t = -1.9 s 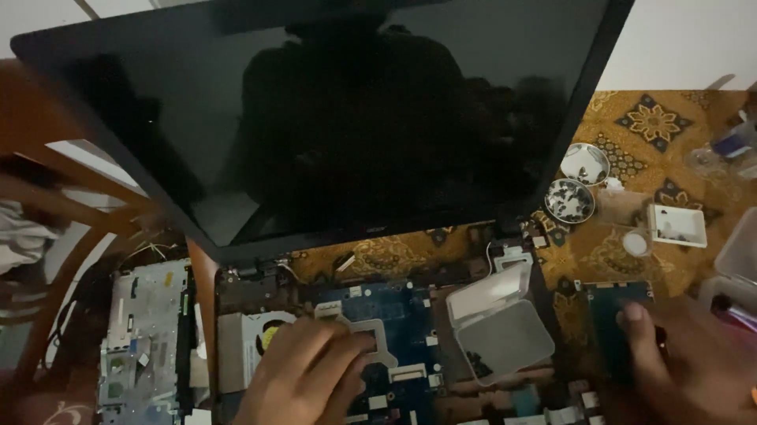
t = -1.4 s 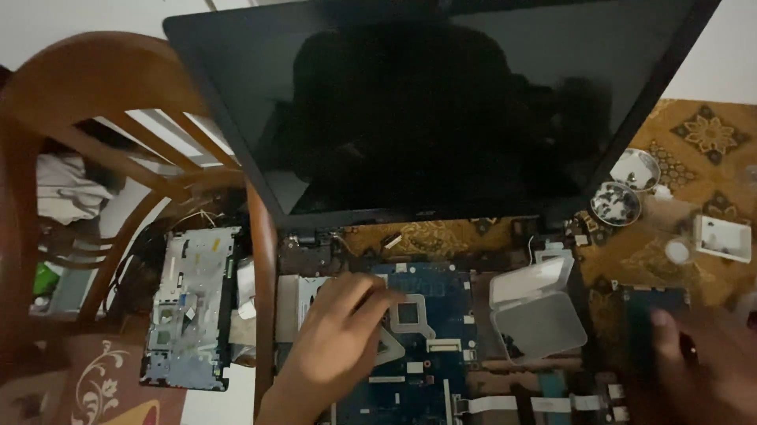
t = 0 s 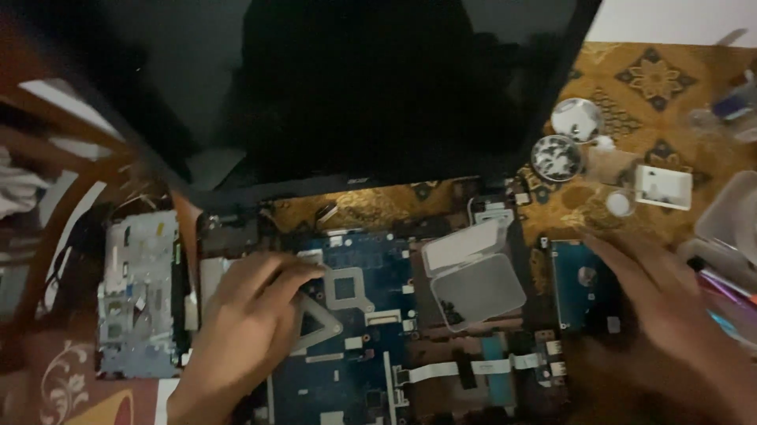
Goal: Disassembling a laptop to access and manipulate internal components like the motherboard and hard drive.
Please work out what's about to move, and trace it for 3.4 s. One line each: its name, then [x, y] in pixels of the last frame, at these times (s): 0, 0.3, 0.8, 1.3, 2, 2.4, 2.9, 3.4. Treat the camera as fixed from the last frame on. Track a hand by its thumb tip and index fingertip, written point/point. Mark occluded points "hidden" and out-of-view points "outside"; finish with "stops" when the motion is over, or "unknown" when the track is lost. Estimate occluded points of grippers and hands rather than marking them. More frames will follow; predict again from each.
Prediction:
left hand: [288, 305]/[319, 274] [289, 304]/[317, 279] [281, 304]/[315, 275] [280, 304]/[316, 272] [286, 306]/[319, 276] [290, 301]/[316, 280] [291, 299]/[317, 278] [305, 293]/[319, 266]
right hand: [613, 299]/[594, 237] [588, 352]/[588, 246] [591, 357]/[598, 246] [597, 359]/[596, 247] [601, 355]/[600, 247] [585, 349]/[602, 246] [687, 375]/[704, 407] outside

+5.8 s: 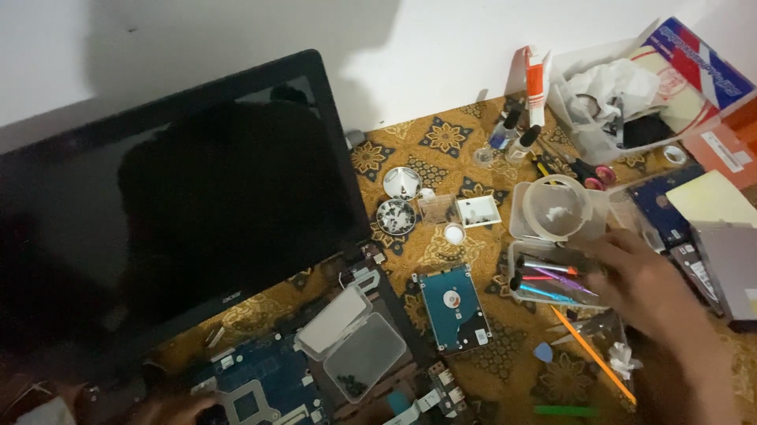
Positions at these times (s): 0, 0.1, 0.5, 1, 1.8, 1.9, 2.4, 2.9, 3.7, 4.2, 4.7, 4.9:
green precision screwdriver: hidden hidden [650, 259] [508, 291] [565, 248] [567, 252] [589, 219] [596, 221] [478, 233] [412, 330] [434, 305] [405, 311]
small white round cap: [454, 234] [454, 234] [454, 234] [454, 234] [454, 234] [454, 234] [454, 234] [454, 234] [451, 238] [375, 337] [382, 345] [382, 345]
right hand: [592, 280]/[577, 244] [599, 283]/[579, 247] [623, 271]/[620, 252] [485, 305]/[503, 267] [545, 238]/[539, 233] [550, 244]/[541, 242] [552, 252]/[543, 232] [543, 249]/[543, 236] [450, 252]/[450, 242] [381, 359]/[378, 348] [406, 366]/[380, 339] [378, 361]/[369, 343]

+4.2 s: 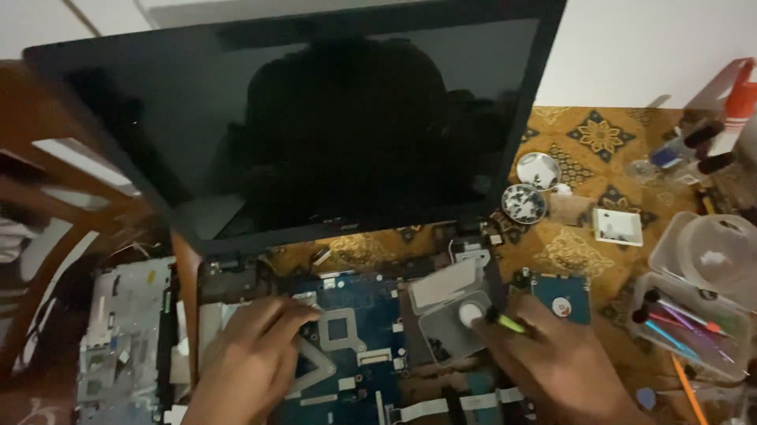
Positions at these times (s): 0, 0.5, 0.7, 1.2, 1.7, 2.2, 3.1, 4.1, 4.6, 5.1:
green precision screwdriver: [510, 322] [536, 311] [496, 306] [520, 315] [663, 279] [600, 278] [479, 374] [417, 377] [407, 382] [417, 376]
left hand: [282, 347]/[312, 321] [286, 355]/[318, 327] [289, 355]/[319, 330] [276, 365]/[316, 334] [287, 363]/[321, 325] [286, 338]/[314, 315] [323, 387]/[349, 383] [341, 391]/[364, 381] [340, 390]/[358, 382] [340, 397]/[349, 388]
right hand: [490, 340]/[489, 329] [513, 358]/[494, 321] [484, 342]/[479, 320] [498, 348]/[493, 331] [611, 311]/[622, 290] [534, 326]/[571, 269] [494, 370]/[495, 346] [418, 392]/[412, 372] [415, 398]/[420, 364] [427, 399]/[430, 368]

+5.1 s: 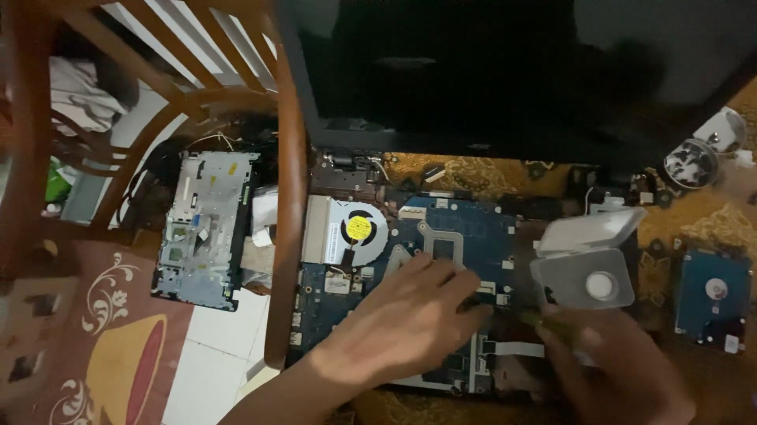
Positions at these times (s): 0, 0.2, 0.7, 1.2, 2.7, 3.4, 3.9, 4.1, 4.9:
green precision screwdriver: [544, 321] [543, 316] [381, 269] [362, 274] [346, 272] [341, 290] [343, 286] [344, 285] [347, 279]
left hand: [470, 321]/[477, 314] [401, 263]/[421, 238] [302, 284]/[307, 233] [306, 288]/[309, 238] [313, 291]/[332, 251] [310, 298]/[334, 249] [313, 296]/[333, 253] [309, 294]/[332, 251] [318, 288]/[329, 257]
right hand: [547, 346]/[570, 317] [545, 353]/[586, 297] [389, 289]/[384, 252] [369, 290]/[360, 264] [347, 290]/[348, 249] [345, 304]/[324, 271] [330, 318]/[314, 287] [349, 297]/[334, 258] [350, 298]/[351, 268]

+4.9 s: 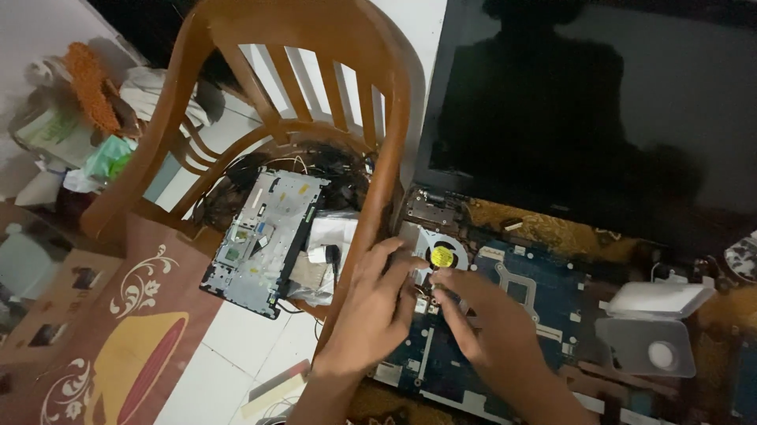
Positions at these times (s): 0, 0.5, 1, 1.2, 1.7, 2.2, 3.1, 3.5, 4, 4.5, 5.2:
left hand: [408, 291]/[424, 266] [404, 298]/[425, 268] [393, 302]/[426, 270] [394, 299]/[423, 270] [389, 304]/[423, 271] [397, 300]/[424, 272] [391, 303]/[426, 281] stops
right hand: [439, 304]/[447, 277] [438, 303]/[454, 262] [444, 301]/[454, 263] [445, 299]/[457, 262] [446, 295]/[463, 255] [450, 297]/[467, 257] [439, 304]/[449, 275] [445, 299]/[459, 264] [449, 302]/[458, 266] [446, 299]/[449, 271] [450, 310]/[455, 278]

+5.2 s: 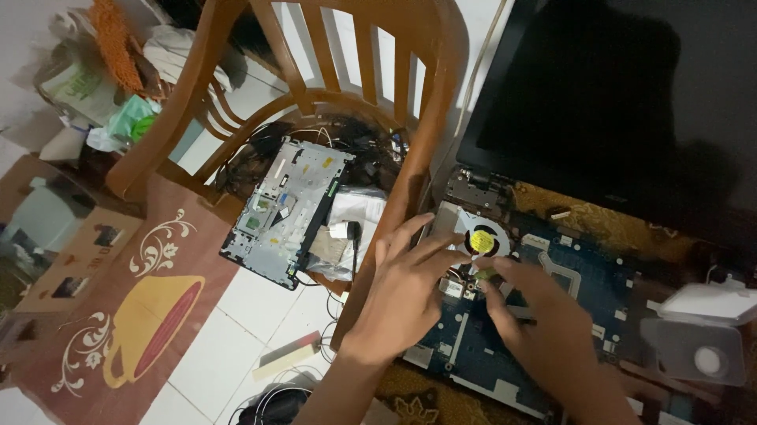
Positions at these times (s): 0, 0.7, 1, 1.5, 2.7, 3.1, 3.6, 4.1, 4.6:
green precision screwdriver: [485, 273] [496, 273] [521, 254] [477, 258] hidden hidden hidden [449, 268] [457, 279]
left hand: [428, 283]/[467, 264] [428, 285]/[465, 263] [425, 284]/[462, 259] [407, 281]/[425, 241] [413, 291]/[420, 257] [412, 291]/[419, 255] [413, 289]/[419, 256] [422, 293]/[419, 257] [426, 293]/[417, 255]
right hand: [487, 294]/[496, 262] [489, 288]/[506, 261] [512, 272]/[541, 240] [475, 286]/[492, 233] [460, 294]/[448, 295] [448, 271]/[459, 270] [457, 289]/[435, 279] [441, 287]/[434, 262] [464, 293]/[440, 270]

